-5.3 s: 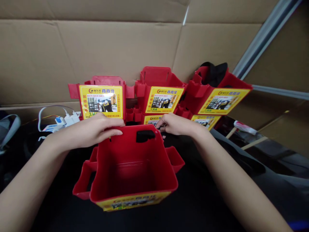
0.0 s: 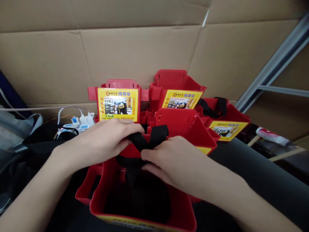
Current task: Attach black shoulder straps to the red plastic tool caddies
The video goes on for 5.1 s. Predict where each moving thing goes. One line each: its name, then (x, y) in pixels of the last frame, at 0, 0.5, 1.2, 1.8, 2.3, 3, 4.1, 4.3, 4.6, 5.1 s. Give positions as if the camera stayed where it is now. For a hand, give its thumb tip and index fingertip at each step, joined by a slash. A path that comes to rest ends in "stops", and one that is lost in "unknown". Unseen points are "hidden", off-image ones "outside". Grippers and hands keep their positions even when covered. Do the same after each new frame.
red plastic tool caddy with yellow label: (140, 190) (145, 186) stops
black shoulder strap with metal rings: (140, 145) (161, 143) (136, 129) (150, 144) (147, 135) (144, 135) (155, 128) (156, 127) (151, 133) (153, 154)
left hand: (129, 137)/(145, 135) (149, 159)/(145, 146) (140, 116)/(140, 116) (138, 144)/(144, 134) (142, 128)/(140, 127) (146, 130)/(139, 126) (137, 139)/(138, 134) (138, 139)/(137, 134) (137, 137)/(137, 132) (143, 134)/(144, 121)
right hand: (148, 158)/(149, 160) (167, 116)/(171, 122) (149, 152)/(140, 124) (158, 150)/(150, 129) (150, 140)/(143, 116) (154, 139)/(146, 125) (179, 113)/(172, 104) (181, 109)/(171, 101) (169, 121)/(153, 119) (163, 154)/(143, 119)

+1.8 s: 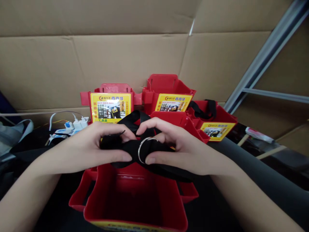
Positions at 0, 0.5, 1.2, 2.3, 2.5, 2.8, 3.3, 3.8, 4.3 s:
black shoulder strap with metal rings: (140, 148) (138, 139) (135, 140) (146, 133) (147, 131) (142, 137) (143, 158) (139, 151) (139, 158)
left hand: (129, 149)/(135, 139) (133, 132)/(132, 131) (136, 134)/(130, 130) (129, 143)/(130, 138) (130, 143)/(128, 139) (129, 141)/(129, 137) (134, 139)/(135, 126) (130, 135)/(132, 129) (127, 132)/(132, 136)
right hand: (147, 154)/(140, 134) (141, 145)/(134, 121) (145, 143)/(136, 130) (169, 117)/(161, 109) (171, 113)/(161, 105) (159, 125)/(144, 124) (152, 158)/(133, 124) (149, 142)/(144, 135) (147, 148)/(139, 148)

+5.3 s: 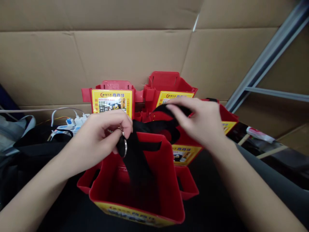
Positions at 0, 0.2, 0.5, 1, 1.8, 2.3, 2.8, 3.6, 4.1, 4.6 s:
red plastic tool caddy with yellow label: (139, 180) (139, 180) (139, 180) (135, 178) (153, 187) (148, 184) (147, 183) (152, 182) (146, 180) (151, 182)
black shoulder strap with metal rings: (138, 145) (145, 131) (133, 140) (87, 122) (154, 128) (136, 174) (132, 177) (141, 174) (124, 174) (183, 177)
left hand: (118, 131)/(126, 139) (118, 147)/(127, 159) (122, 158)/(132, 172) (64, 90)/(72, 80) unknown
right hand: (170, 107)/(165, 106) (187, 97)/(186, 96) (152, 162)/(151, 165) (155, 183)/(155, 189) (173, 121)/(165, 120) (166, 217)/outside (159, 177)/(151, 191) (172, 188)/(167, 203) (151, 221)/(131, 204) unknown

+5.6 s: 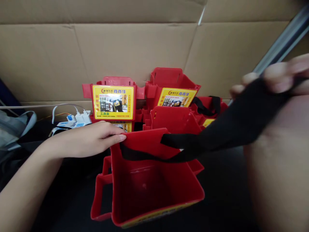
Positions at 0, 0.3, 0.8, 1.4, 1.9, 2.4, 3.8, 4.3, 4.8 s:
red plastic tool caddy with yellow label: (152, 177) (150, 179) (150, 177) (146, 170) (147, 173) (144, 175) (140, 183) stops
black shoulder strap with metal rings: (145, 167) hidden (166, 156) (230, 147) (171, 169) (160, 175) (158, 184) (161, 178) (145, 183)
left hand: (125, 138)/(124, 145) (127, 136)/(121, 146) (128, 135)/(124, 144) (117, 135)/(113, 144) (134, 130)/(143, 126) unknown

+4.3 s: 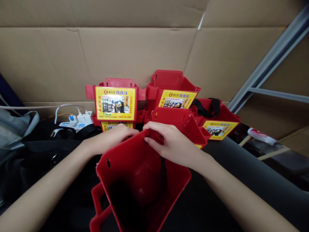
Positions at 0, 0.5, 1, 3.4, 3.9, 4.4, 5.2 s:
red plastic tool caddy with yellow label: (142, 184) (142, 182) (142, 183) (196, 105) stops
red plastic tool caddy with yellow label: (216, 119) (216, 119) (216, 119) hidden hidden (136, 182) (131, 173)
black shoulder strap with metal rings: (163, 174) (148, 179) (166, 164) (68, 139) stops
black shoulder strap with metal rings: (207, 108) (207, 108) (207, 108) hidden hidden (136, 166) (126, 146)
left hand: (134, 141)/(139, 141) (133, 138)/(139, 134) (128, 139)/(137, 128) unknown

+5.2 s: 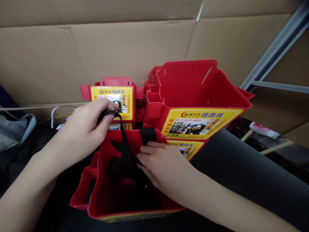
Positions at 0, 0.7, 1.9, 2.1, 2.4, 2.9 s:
black shoulder strap with metal rings: (125, 148) (118, 142) (134, 148) (135, 147) (133, 147) (134, 150)
left hand: (114, 115)/(117, 114) (106, 102)/(106, 102) (123, 147)/(127, 142) (133, 151)/(134, 155) (137, 155)/(136, 158) (135, 156)/(134, 160)
right hand: (143, 162)/(141, 163) (136, 164)/(133, 156) (140, 146)/(165, 158) (145, 144)/(146, 134) (143, 156)/(137, 147) (141, 159)/(135, 148)

